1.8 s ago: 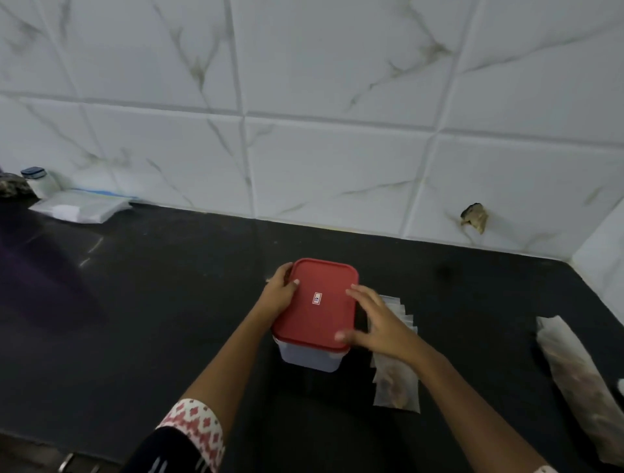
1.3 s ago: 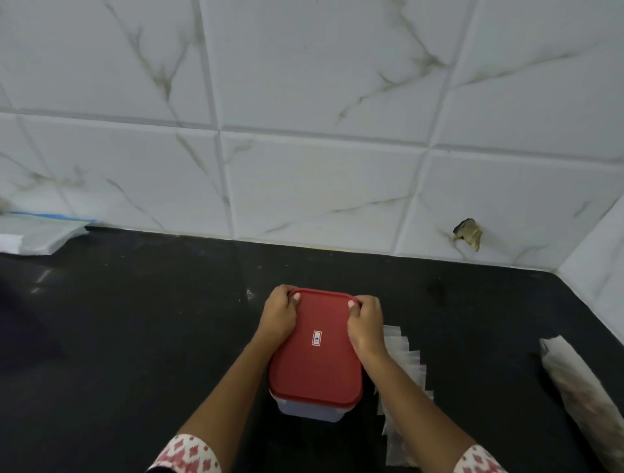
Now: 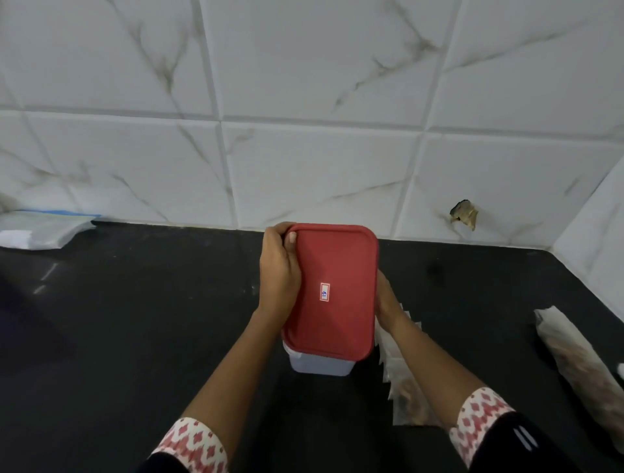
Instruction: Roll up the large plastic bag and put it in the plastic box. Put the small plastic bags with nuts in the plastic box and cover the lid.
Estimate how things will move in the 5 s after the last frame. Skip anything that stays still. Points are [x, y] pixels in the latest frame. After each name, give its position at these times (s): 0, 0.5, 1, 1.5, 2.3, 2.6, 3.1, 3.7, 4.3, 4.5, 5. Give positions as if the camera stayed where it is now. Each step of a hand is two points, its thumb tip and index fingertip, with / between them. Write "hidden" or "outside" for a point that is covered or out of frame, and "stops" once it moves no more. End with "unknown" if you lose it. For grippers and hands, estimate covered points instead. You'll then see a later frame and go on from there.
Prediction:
red plastic lid: [331, 291] [329, 346] [331, 456] [328, 461] [328, 434] stops
clear plastic box: [323, 355] [324, 315] stops
large rolled plastic bag: [585, 371] [585, 371] [585, 371] [585, 371] [578, 377] [575, 366] [397, 283] [318, 292] [318, 301] [314, 302] [312, 307]
left hand: [288, 231]/[294, 227] [259, 284]/[302, 310] [332, 444]/[321, 395] [369, 435]/[369, 397] [578, 386]/[575, 365] [570, 366]/[569, 344] [388, 278]/[388, 263] [319, 300]/[308, 289] [320, 317]/[315, 309] [329, 330]/[319, 283] [324, 340]/[313, 317]
right hand: [354, 260]/[347, 267] [366, 359]/[355, 342] [380, 466]/[355, 466] [450, 415]/[426, 402] [573, 369]/[586, 378] [572, 363]/[578, 353] [392, 288]/[394, 276] [321, 291]/[313, 292] [321, 310]/[326, 308] [321, 279]/[317, 267] [315, 295]/[318, 294]

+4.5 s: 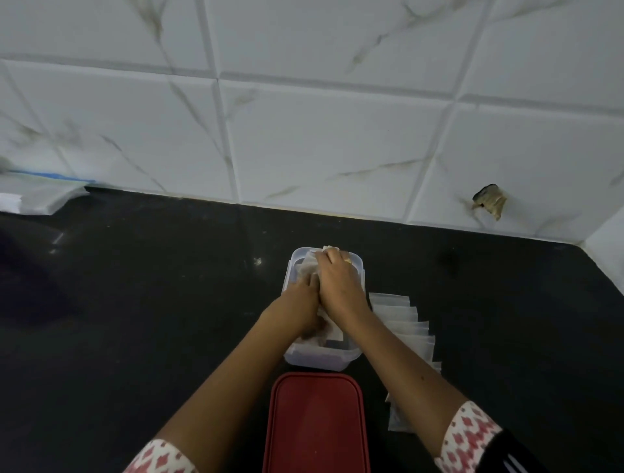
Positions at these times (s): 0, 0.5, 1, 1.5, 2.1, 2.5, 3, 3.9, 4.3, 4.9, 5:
large rolled plastic bag: [313, 293] [311, 296] [314, 307] stops
small plastic bags of nuts: [406, 406] [406, 406] [406, 406] [418, 393] [416, 375] [421, 382] [384, 298] [335, 293] [340, 288] stops
left hand: [328, 323]/[321, 270] [322, 332]/[312, 306] [416, 342]/[414, 300] [394, 366]/[393, 368] [390, 342]/[393, 343] [402, 366]/[400, 361] [358, 263]/[364, 262] [334, 285]/[312, 269] [390, 303]/[377, 265] [392, 317]/[394, 320] [387, 313]/[385, 315]
right hand: [322, 268]/[319, 254] [316, 284]/[319, 281] [439, 311]/[435, 300] [440, 376]/[435, 376] [434, 355]/[432, 352] [436, 361]/[429, 359] [408, 278]/[402, 278] [348, 267]/[349, 261] [416, 287]/[415, 278] [424, 328]/[418, 325] [418, 327]/[416, 320]

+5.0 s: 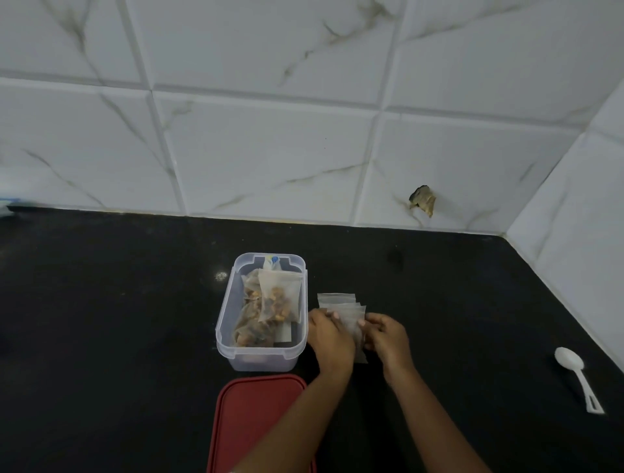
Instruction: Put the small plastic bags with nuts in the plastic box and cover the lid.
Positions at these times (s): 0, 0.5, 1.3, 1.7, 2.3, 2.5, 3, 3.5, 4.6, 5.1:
red plastic lid: [256, 434] [256, 434] [256, 434] [256, 434] [256, 434] [256, 434] [256, 434] [256, 434] [261, 465] [255, 292]
small plastic bags of nuts: [350, 330] [363, 333] [277, 304] [277, 307] [280, 314] [280, 314] [280, 314] [280, 314] [280, 314] hidden
small plastic bag of nuts: [336, 298] [336, 298] [336, 298] [336, 298] [342, 308] [344, 310] [358, 286] [276, 306] [279, 318] hidden
left hand: [330, 310]/[329, 313] [348, 312]/[348, 302] [273, 283]/[262, 279] [291, 324]/[258, 289] [356, 298]/[330, 269] [343, 312]/[316, 292] [348, 290]/[346, 274] [249, 284]/[263, 274] [204, 405]/[217, 396] [205, 326]/[209, 309]
right hand: [361, 321]/[360, 315] [383, 319]/[375, 319] [293, 284]/[298, 279] [287, 290]/[294, 281] [360, 292]/[359, 295] [355, 300]/[356, 300] [368, 275]/[364, 273] [294, 277]/[292, 272] [306, 422]/[287, 390] [307, 318]/[301, 300]

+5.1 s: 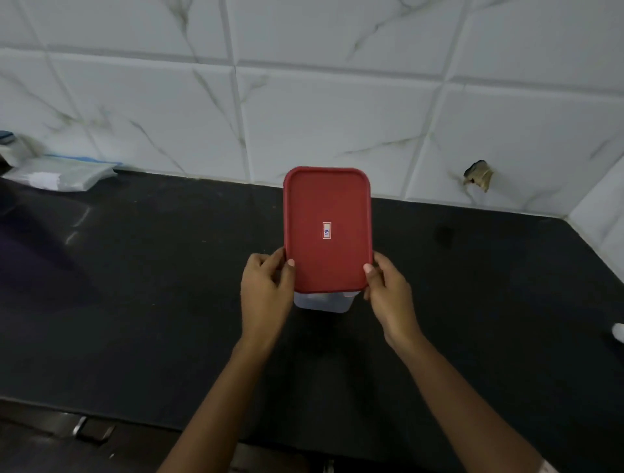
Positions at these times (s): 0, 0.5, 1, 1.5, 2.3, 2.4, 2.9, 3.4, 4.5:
red plastic lid: [328, 230] [329, 241] [329, 245] [334, 254] [338, 259] [338, 260] [375, 280] [405, 285] [406, 284]
clear plastic box: [325, 295] [325, 295] [325, 295] [325, 295] [335, 298] [335, 301] [369, 326] [400, 335] [392, 333]
left hand: [287, 254]/[288, 243] [292, 248]/[288, 237] [290, 259]/[298, 258] [298, 266]/[306, 274] [311, 219]/[316, 225] [313, 217]/[316, 230] [348, 244]/[353, 239] [378, 249]/[365, 248] [606, 321]/[612, 316]
right hand: [368, 260]/[361, 247] [360, 261]/[358, 254] [354, 275]/[353, 268] [361, 285]/[365, 279] [364, 225]/[353, 224] [363, 224]/[354, 223] [408, 240]/[390, 245] [443, 241]/[422, 248] [618, 333]/[600, 323]

